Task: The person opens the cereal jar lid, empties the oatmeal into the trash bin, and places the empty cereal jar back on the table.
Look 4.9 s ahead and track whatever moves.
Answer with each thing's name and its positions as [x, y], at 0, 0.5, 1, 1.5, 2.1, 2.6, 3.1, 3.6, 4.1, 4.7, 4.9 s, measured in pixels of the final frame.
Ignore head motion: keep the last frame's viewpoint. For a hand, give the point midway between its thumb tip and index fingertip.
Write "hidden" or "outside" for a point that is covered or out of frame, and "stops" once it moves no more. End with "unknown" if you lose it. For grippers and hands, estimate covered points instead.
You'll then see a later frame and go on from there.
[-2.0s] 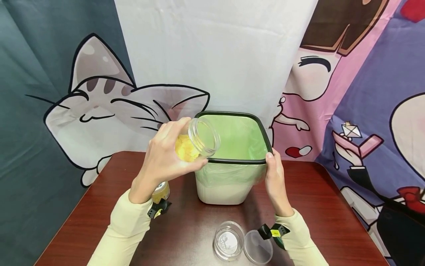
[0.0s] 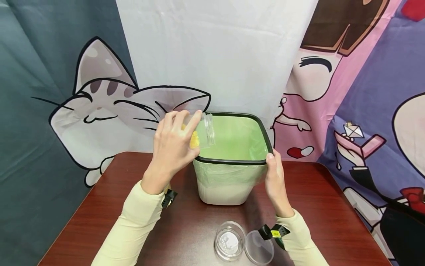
clear open cereal jar: [193, 131] [195, 130] [199, 130] [202, 130] [203, 129] [204, 129] [205, 128] [206, 128] stops
left hand: [197, 129] [200, 129] [199, 125] [201, 123] [203, 123] [203, 123] [205, 124] [207, 124] [209, 126] [213, 125] [214, 126]

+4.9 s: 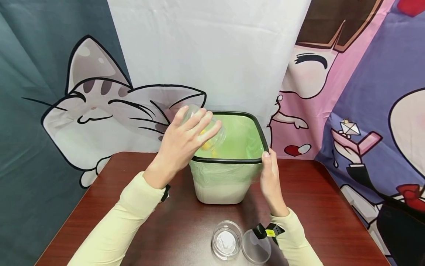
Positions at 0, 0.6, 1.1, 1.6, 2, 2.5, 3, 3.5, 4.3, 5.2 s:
left hand: [208, 125] [208, 127] [208, 131] [211, 133] [210, 132] [211, 133] [208, 131] [208, 133] [206, 123] [209, 125]

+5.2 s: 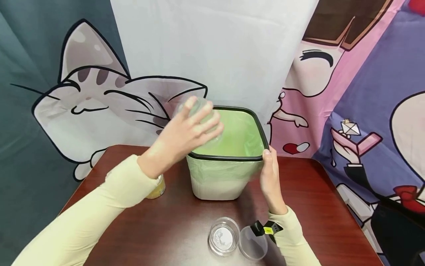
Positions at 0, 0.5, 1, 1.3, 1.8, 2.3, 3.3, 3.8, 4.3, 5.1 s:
clear open cereal jar: [200, 121] [201, 120] [201, 116] [200, 116] [194, 120] [188, 125] [180, 142] [178, 150] [172, 157] [172, 165]
left hand: [211, 122] [207, 119] [199, 112] [197, 112] [192, 117] [185, 121] [179, 142] [175, 148] [172, 155] [175, 167]

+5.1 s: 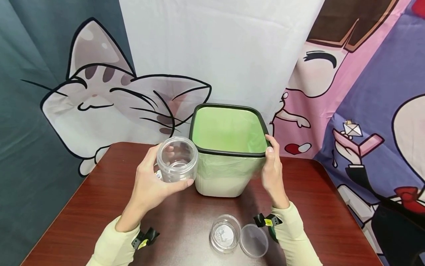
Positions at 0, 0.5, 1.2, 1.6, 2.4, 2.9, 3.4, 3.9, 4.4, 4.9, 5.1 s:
clear open cereal jar: [177, 161] [183, 175] [187, 188] [190, 197] [192, 207] [193, 213] [193, 217] [195, 220] [197, 221] stops
left hand: [180, 163] [186, 175] [189, 191] [193, 200] [194, 210] [194, 217] [194, 220] [195, 224] [196, 226] stops

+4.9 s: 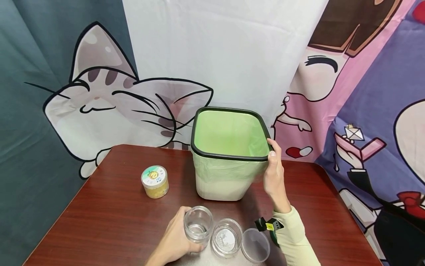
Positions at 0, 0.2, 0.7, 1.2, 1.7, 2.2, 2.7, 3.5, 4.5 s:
clear open cereal jar: [199, 226] [198, 227] [197, 229] [196, 232] [197, 233] [200, 233] stops
left hand: [198, 231] [198, 232] [197, 234] [197, 234] [197, 233] [195, 230] [188, 232] [162, 220] [154, 187]
right hand: [271, 146] [271, 146] [271, 146] [271, 147] [271, 147] [271, 148] [274, 150] [264, 173] [225, 197]

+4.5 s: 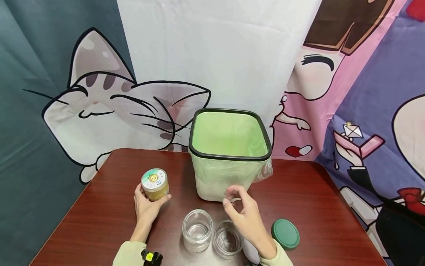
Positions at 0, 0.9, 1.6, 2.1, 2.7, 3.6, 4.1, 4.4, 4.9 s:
small yellow-filled jar with labeled lid: [155, 185] [155, 186] [159, 185] [170, 190] [182, 204] [203, 214] [207, 216] [204, 219] [203, 220]
left hand: [154, 190] [153, 189] [159, 189] [169, 194] [179, 207] [201, 217] [203, 216] [201, 218] [201, 223]
right hand: [224, 198] [212, 207] [206, 201] [201, 198] [192, 202] [203, 208] [208, 214] [207, 216] [206, 219]

